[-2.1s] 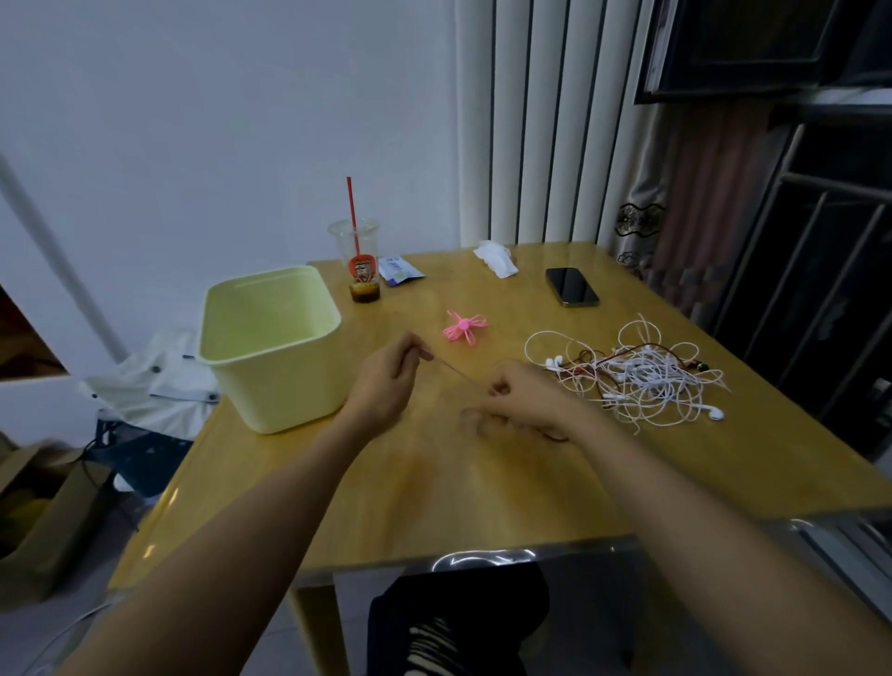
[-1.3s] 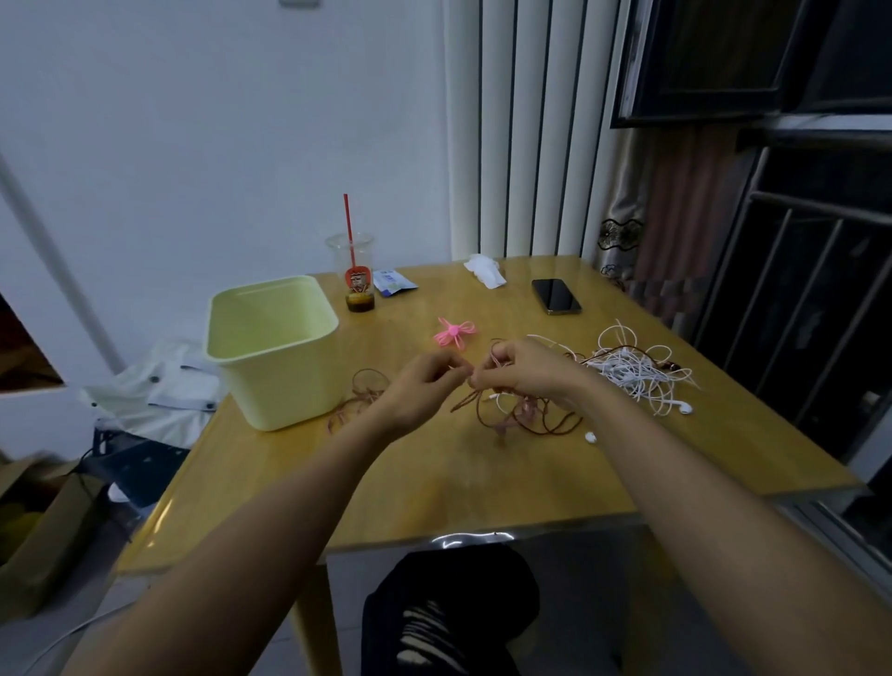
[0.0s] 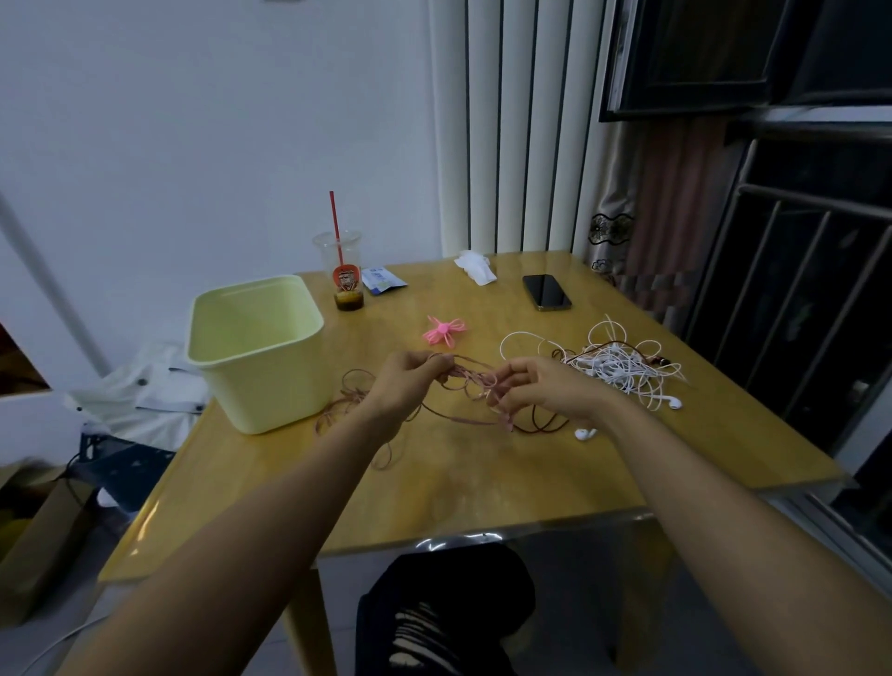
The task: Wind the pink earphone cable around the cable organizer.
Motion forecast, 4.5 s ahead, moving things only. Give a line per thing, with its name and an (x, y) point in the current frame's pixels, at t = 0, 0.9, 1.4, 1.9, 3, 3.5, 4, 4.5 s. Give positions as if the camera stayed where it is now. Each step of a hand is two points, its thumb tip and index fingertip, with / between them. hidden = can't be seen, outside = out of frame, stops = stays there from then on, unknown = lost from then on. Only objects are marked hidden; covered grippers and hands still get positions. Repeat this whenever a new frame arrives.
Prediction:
pink earphone cable: (463, 383) (456, 386) (472, 385) (479, 382) (478, 394) (472, 382) (481, 377) (475, 386)
left hand: (450, 351)/(462, 372) (440, 358)/(470, 370) (459, 359)/(470, 370) (472, 366)/(483, 381) (444, 366)/(471, 348) (450, 382)/(471, 349) (453, 371)/(462, 383) (415, 360)/(410, 375)
right hand: (500, 407)/(486, 389) (495, 404)/(480, 395) (497, 368)/(482, 389) (495, 381)/(487, 372) (518, 386)/(513, 400) (483, 368)/(472, 371) (533, 337)/(517, 345) (558, 363)/(561, 380)

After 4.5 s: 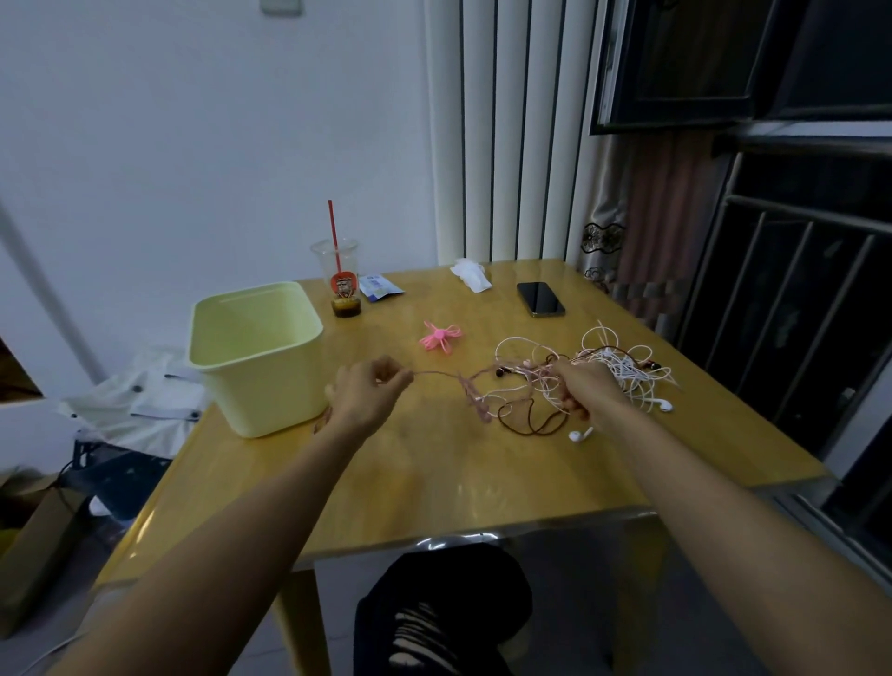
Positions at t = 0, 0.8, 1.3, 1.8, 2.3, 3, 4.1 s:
pink earphone cable: (471, 389) (496, 413) (500, 411) (500, 408) (500, 418) (484, 415) (446, 415)
left hand: (413, 364)/(408, 379) (374, 385)/(370, 370) (452, 377)/(459, 391) (425, 364)/(437, 374) (440, 399)/(445, 365) (474, 395)/(481, 379) (441, 399)/(448, 408)
right hand: (552, 367)/(555, 383) (472, 383)/(468, 403) (483, 397)/(489, 406) (488, 386)/(488, 415) (485, 397)/(484, 416) (473, 383)/(474, 399) (449, 407)/(448, 403)

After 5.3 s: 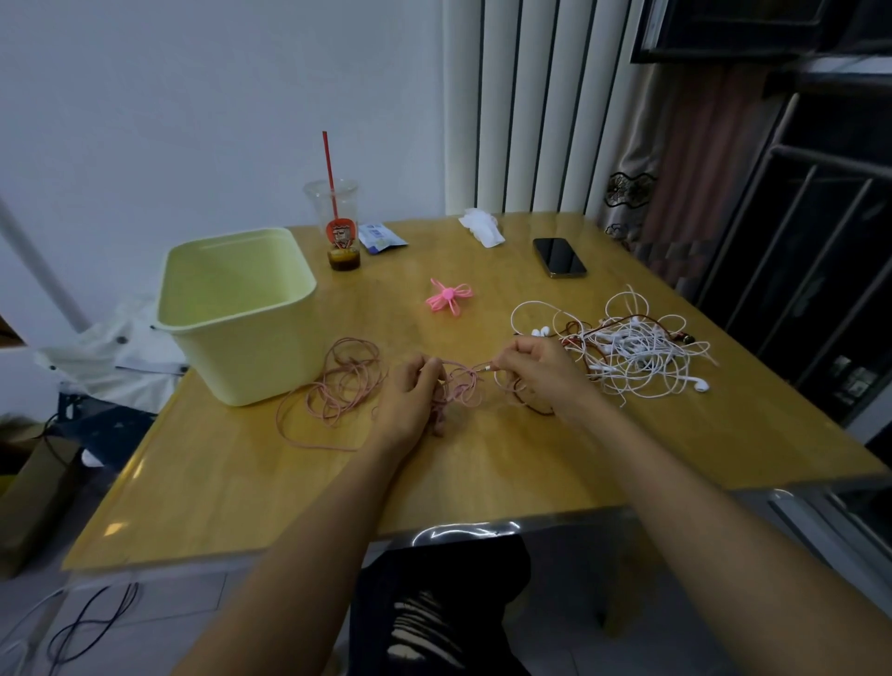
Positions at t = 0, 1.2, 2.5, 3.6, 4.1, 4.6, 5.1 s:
pink earphone cable: (454, 387) (471, 389) (477, 383) (489, 387) (488, 356) (489, 339) (490, 351)
left hand: (437, 359)/(442, 383) (460, 352)/(463, 367) (470, 351)/(478, 363) (477, 361)/(469, 365) (456, 333)/(457, 355) (434, 344)/(450, 350) (482, 345)/(481, 360)
right hand: (490, 359)/(491, 368) (474, 383)/(471, 383) (473, 374)/(480, 363) (493, 384)/(488, 374) (498, 329)/(496, 326) (516, 297)/(483, 309) (490, 313)/(463, 300)

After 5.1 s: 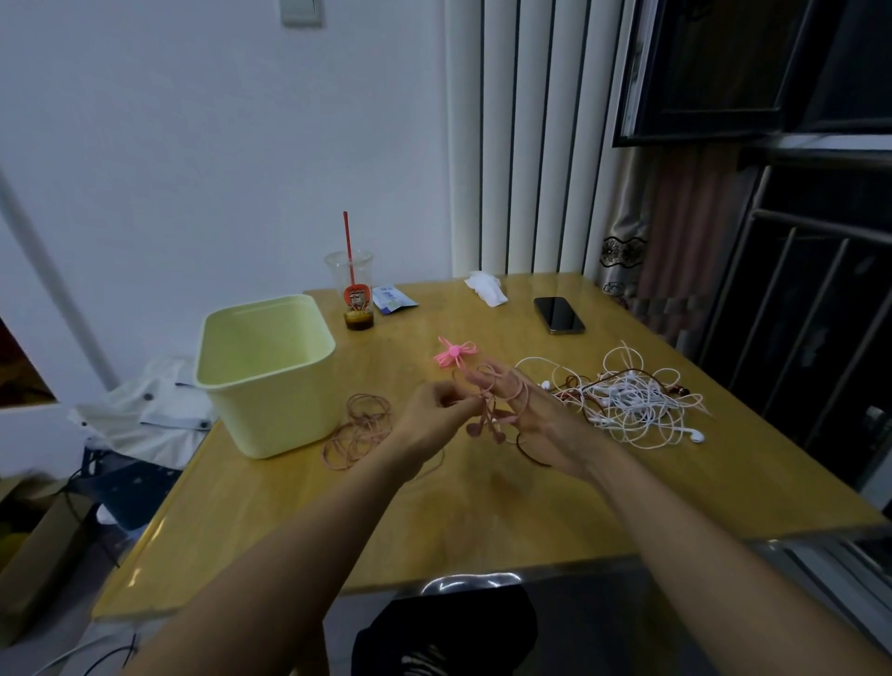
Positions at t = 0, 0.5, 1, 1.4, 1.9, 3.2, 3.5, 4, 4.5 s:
pink earphone cable: (491, 404) (489, 401) (506, 426) (493, 410) (472, 414) (489, 421) (482, 433) (501, 447) (511, 438)
left hand: (484, 399)/(483, 413) (441, 388)/(448, 399) (501, 426)/(507, 443) (483, 410)/(498, 423) (463, 395)/(468, 410) (466, 408)/(471, 412) (466, 407)/(470, 415) (490, 430)/(480, 426) (492, 427)/(497, 434)
right hand: (489, 370)/(465, 359) (537, 358)/(519, 355) (515, 366)/(494, 362) (520, 366)/(497, 360) (514, 384)/(501, 414) (520, 404)/(534, 373) (491, 425)/(485, 426) (509, 408)/(508, 396) (551, 397)/(544, 407)

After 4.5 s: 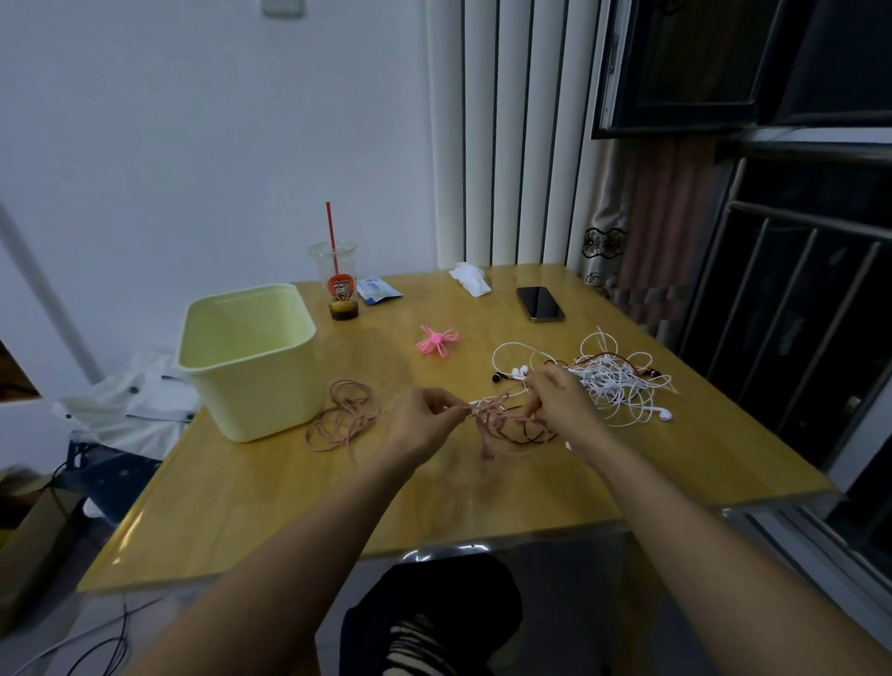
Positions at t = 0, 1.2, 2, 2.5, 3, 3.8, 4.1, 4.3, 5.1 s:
pink earphone cable: (486, 417) (463, 424) (472, 414) (468, 419) (470, 431) (478, 437) (480, 422) (488, 425) (483, 436)
left hand: (468, 406)/(472, 413) (444, 393)/(450, 398) (443, 404)/(452, 420) (452, 408)/(455, 425) (450, 412)/(456, 428) (472, 432)/(475, 438) (467, 416)/(467, 415) (471, 418)/(472, 417) (470, 430)/(466, 428)
right hand: (526, 378)/(519, 387) (469, 417)/(466, 416) (501, 398)/(488, 401) (472, 404)/(466, 409) (484, 410)/(479, 411) (487, 420)/(487, 413) (499, 413)/(500, 410) (490, 415)/(497, 420) (492, 432)/(497, 430)

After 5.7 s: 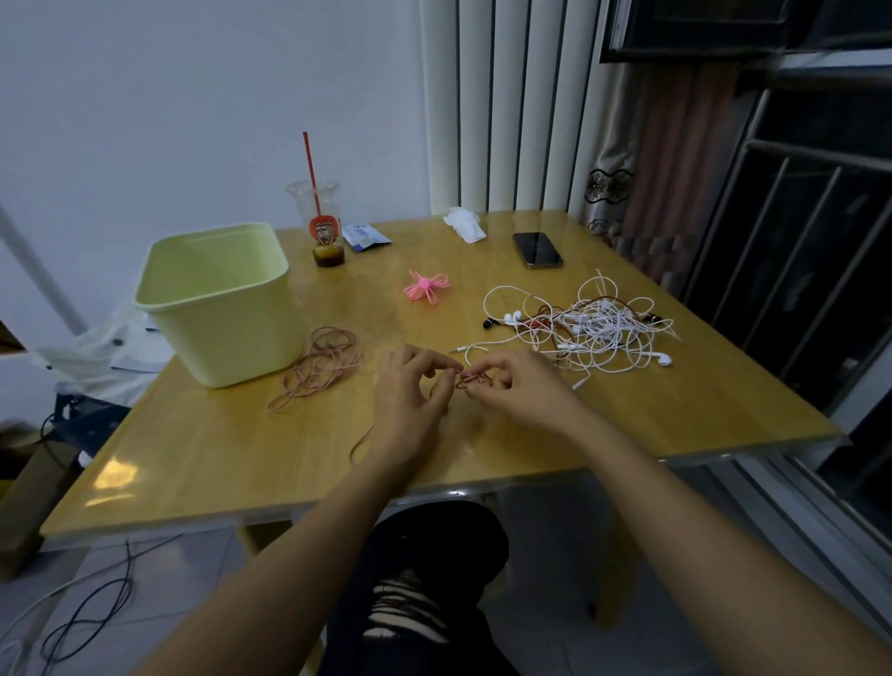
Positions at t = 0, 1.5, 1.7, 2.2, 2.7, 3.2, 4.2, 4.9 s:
pink earphone cable: (466, 378) (452, 376) (456, 376) (469, 384) (476, 369) (483, 352) (510, 390) (479, 377)
left hand: (454, 369)/(461, 369) (436, 372)/(446, 366) (435, 376)/(440, 355) (461, 379)/(464, 376) (449, 373)/(446, 314) (415, 364)/(437, 362) (500, 382)/(504, 382) (464, 348)/(469, 346)
right hand: (466, 383)/(463, 376) (459, 378)/(466, 383) (476, 383)/(468, 377) (482, 385)/(479, 386) (488, 361)/(489, 377) (554, 308)/(525, 335) (571, 291)/(552, 335) (509, 461)/(460, 398)

